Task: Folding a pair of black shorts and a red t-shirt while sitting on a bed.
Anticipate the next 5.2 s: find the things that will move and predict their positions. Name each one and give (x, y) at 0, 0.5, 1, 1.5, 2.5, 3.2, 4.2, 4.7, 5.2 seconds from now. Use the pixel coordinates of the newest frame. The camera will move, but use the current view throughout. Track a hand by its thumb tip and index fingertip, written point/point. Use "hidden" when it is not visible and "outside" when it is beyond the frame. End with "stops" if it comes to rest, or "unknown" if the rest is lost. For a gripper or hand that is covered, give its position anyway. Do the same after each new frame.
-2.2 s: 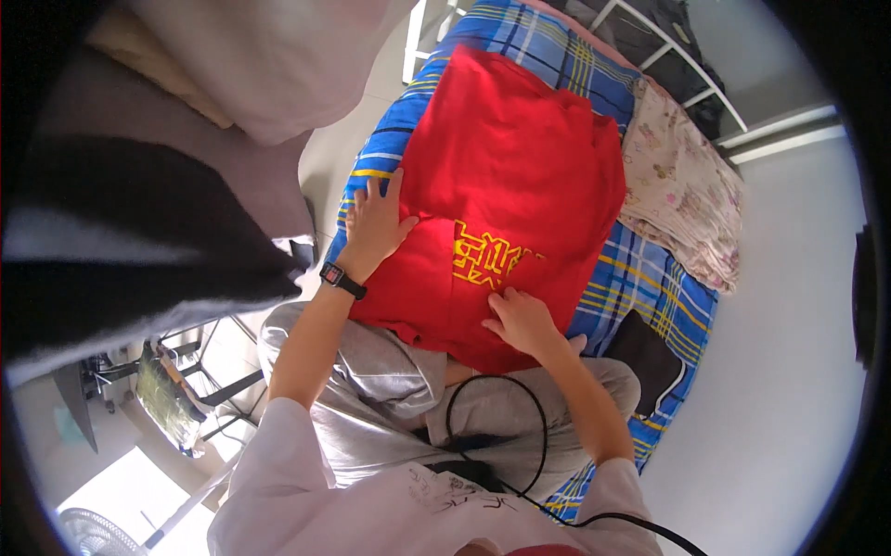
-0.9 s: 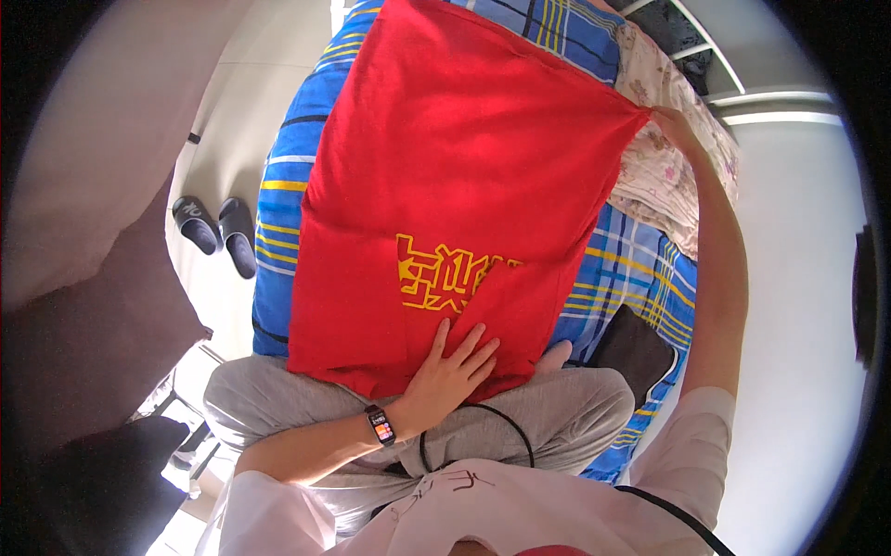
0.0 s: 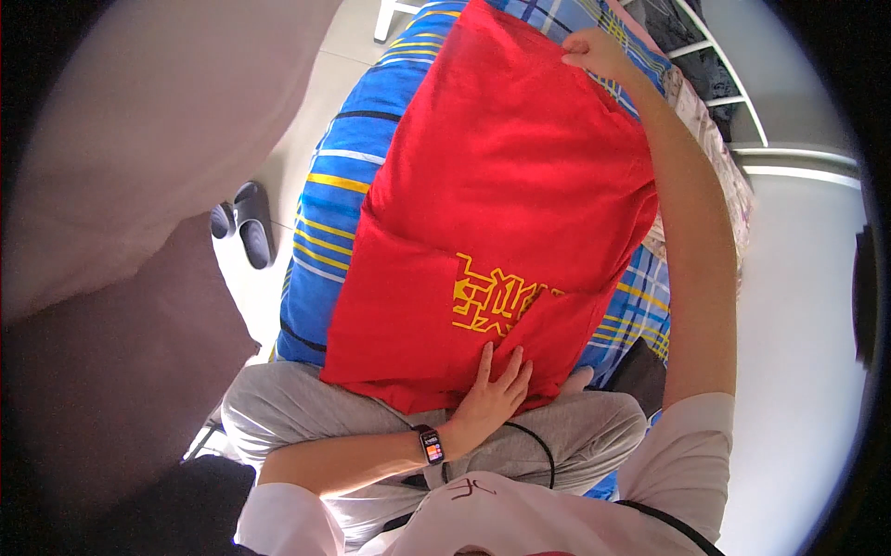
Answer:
red t-shirt: (490, 215) (462, 216) (472, 223) (478, 227) (442, 224) (476, 232) (489, 210) (517, 253) (514, 272)
right hand: (548, 59)/(547, 47) (468, 22)/(482, 29) (441, 2)/(449, 5) outside (631, 143)/(631, 134) (632, 126)/(638, 118) (530, 316)/(544, 303) (544, 361)/(550, 339) (548, 376)/(549, 368)

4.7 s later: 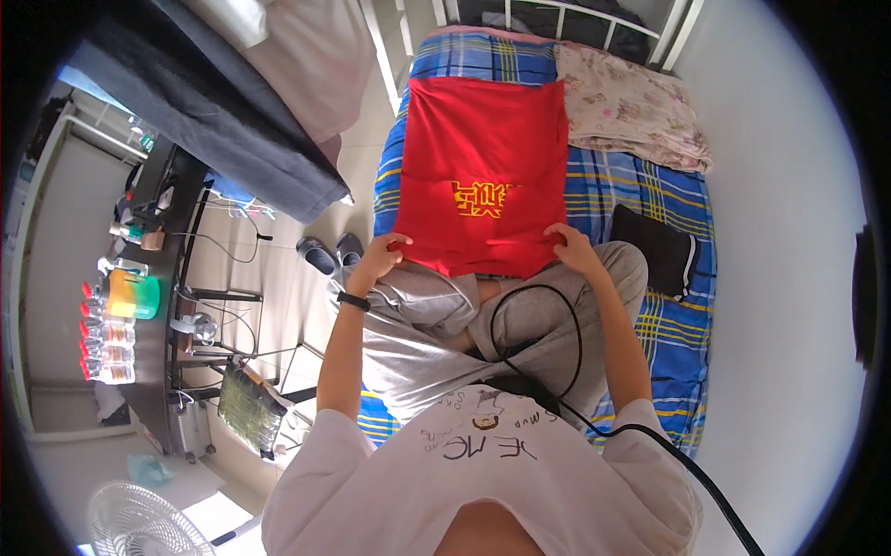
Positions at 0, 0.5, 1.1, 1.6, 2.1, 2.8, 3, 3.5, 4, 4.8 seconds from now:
red t-shirt: (483, 172) (477, 175) (477, 174) (474, 206) (484, 196) (486, 201) (482, 192) (482, 176) (496, 196) (489, 229)
left hand: (399, 258)/(403, 240) (398, 261)/(404, 244) (408, 254)/(418, 247) (393, 287)/(403, 274) (393, 195)/(391, 187) (429, 146)/(419, 142) (425, 167)/(415, 147) (435, 210)/(423, 217) (472, 257)/(463, 262) (418, 237)/(401, 232)
right hand: (552, 247)/(546, 227) (556, 252)/(550, 243) (555, 258)/(539, 244) (568, 303)/(550, 285) (586, 216)/(582, 202) (548, 147)/(554, 145) (561, 138)/(565, 134) (574, 210)/(582, 182) (569, 215)/(568, 191) (471, 309)/(461, 285)

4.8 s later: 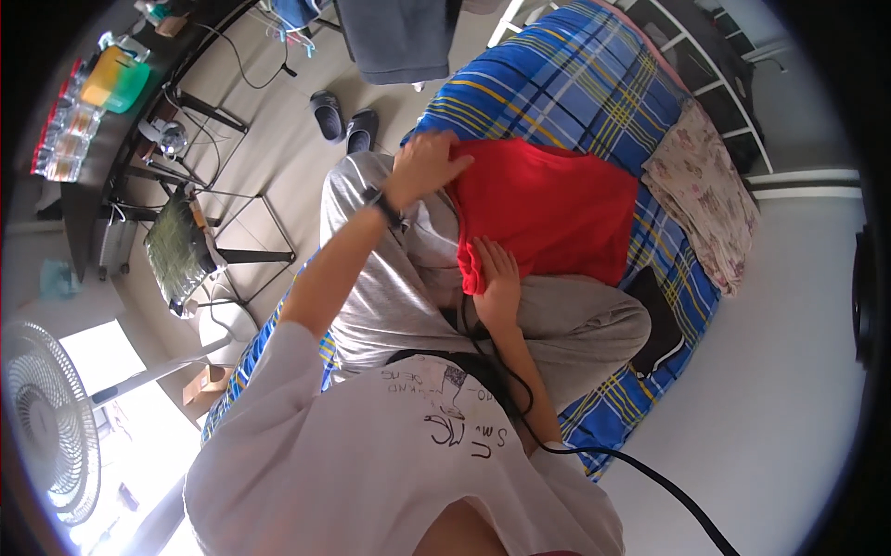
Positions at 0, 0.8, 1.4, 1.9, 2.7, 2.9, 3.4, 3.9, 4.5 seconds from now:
red t-shirt: (543, 208) (533, 197) (481, 182) (532, 201) (540, 192) (536, 186) (480, 186) (484, 179) (525, 196)
left hand: (470, 165)/(453, 148) (448, 124)/(450, 125) (383, 92)/(384, 86) (571, 138)/(567, 124) (517, 274)/(525, 217) (461, 175)/(469, 143) (428, 127)/(427, 125) (377, 100)/(383, 95) (537, 186)/(536, 168)
right hand: (472, 268)/(478, 239) (476, 261)/(490, 229) (448, 251)/(447, 240) (559, 256)/(547, 245) (585, 226)/(563, 207) (534, 207)/(530, 196) (394, 229)/(396, 181) (428, 210)/(436, 194) (551, 239)/(535, 228)

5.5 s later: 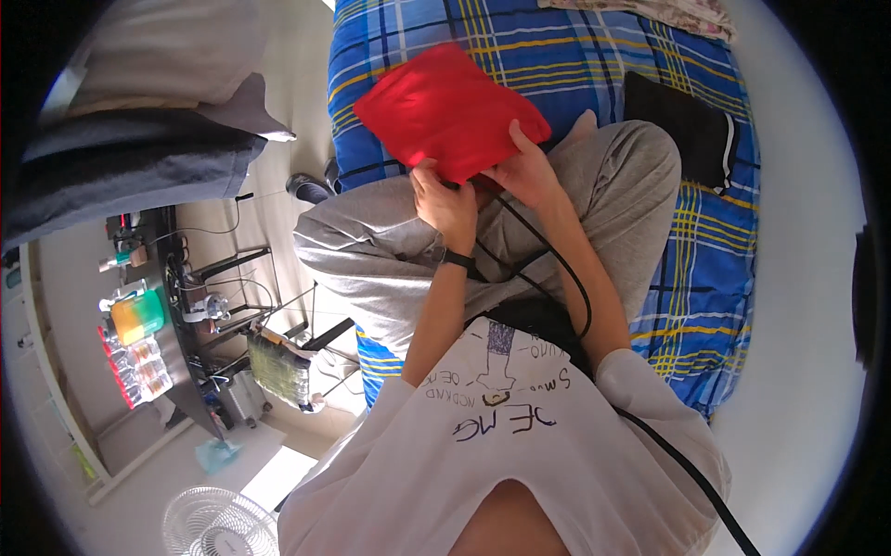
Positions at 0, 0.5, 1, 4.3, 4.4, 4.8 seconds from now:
red t-shirt: (448, 111) (448, 122) (441, 135) (452, 163) stops
left hand: (462, 179)/(432, 159) (443, 198)/(415, 181) (431, 243)/(429, 229) unknown
right hand: (516, 119)/(481, 119) (504, 124)/(489, 121) (510, 157)/(513, 116) (503, 199)/(497, 174) (503, 202)/(498, 178) (522, 202)/(513, 189)

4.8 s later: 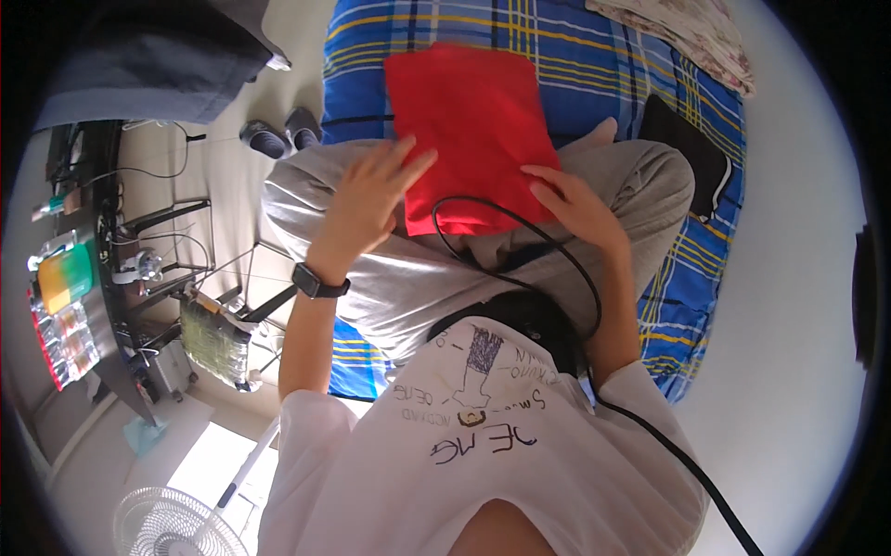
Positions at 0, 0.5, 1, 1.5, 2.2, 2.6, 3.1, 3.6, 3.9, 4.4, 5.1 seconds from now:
red t-shirt: (471, 136) (471, 126) (469, 124) (474, 92) (460, 84) (459, 100) (464, 97) (477, 34) (467, 75) stops
left hand: (390, 199)/(431, 158) (424, 189)/(447, 165) (444, 178)/(474, 165) (439, 85)/(440, 95) (456, 93)/(456, 66) (453, 85)/(449, 54) (446, 93)/(439, 81) (410, 65)/(426, 46) (442, 118)/(442, 86) (442, 108)/(451, 75) (407, 89)/(405, 81)
right hand: (536, 190)/(526, 175) (554, 148)/(509, 126) (529, 162)/(492, 159) (523, 98)/(516, 87) (470, 99)/(476, 63) (475, 95)/(484, 64) (489, 89)/(509, 62) (528, 65)/(532, 39) (534, 121)/(531, 106) (517, 96)/(506, 76) (530, 81)/(535, 72)

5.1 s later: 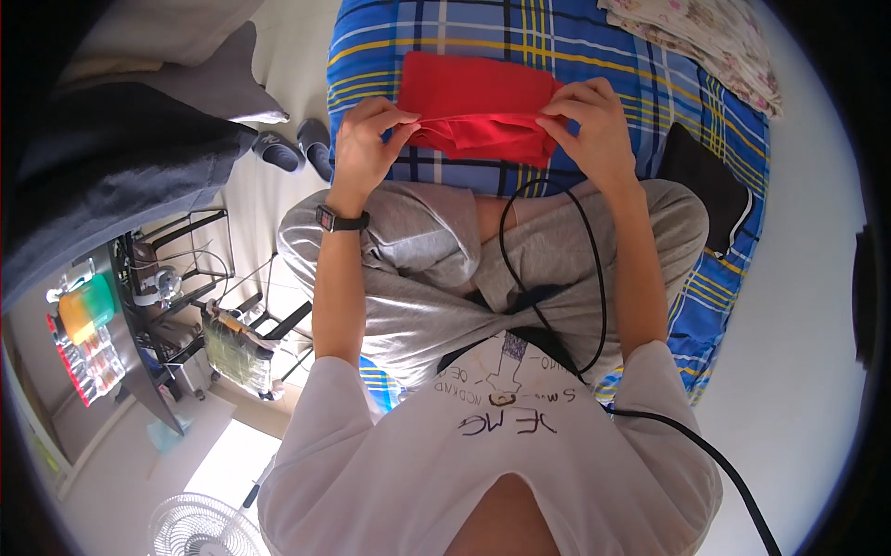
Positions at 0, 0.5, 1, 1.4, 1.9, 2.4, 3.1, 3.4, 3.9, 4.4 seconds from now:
red t-shirt: (479, 108) (477, 116) (480, 111) (488, 100) (493, 102) (525, 116) (550, 133) (569, 115) (466, 107) (476, 111)
left hand: (415, 128)/(413, 119) (416, 162)/(417, 155) (505, 111)/(501, 71) (521, 90)/(506, 57) (446, 93)/(413, 104) (454, 121)/(458, 102) (468, 95)/(456, 75) (423, 80)/(399, 47) (381, 131)/(378, 122) (444, 142)/(422, 117)
right hand: (545, 120)/(551, 110) (535, 164)/(544, 158) (533, 160)/(534, 154) (493, 105)/(499, 70) (530, 110)/(546, 97) (588, 120)/(586, 89) (594, 210)/(607, 158) (624, 223)/(637, 186) (505, 158)/(503, 135) (526, 72)/(533, 68)

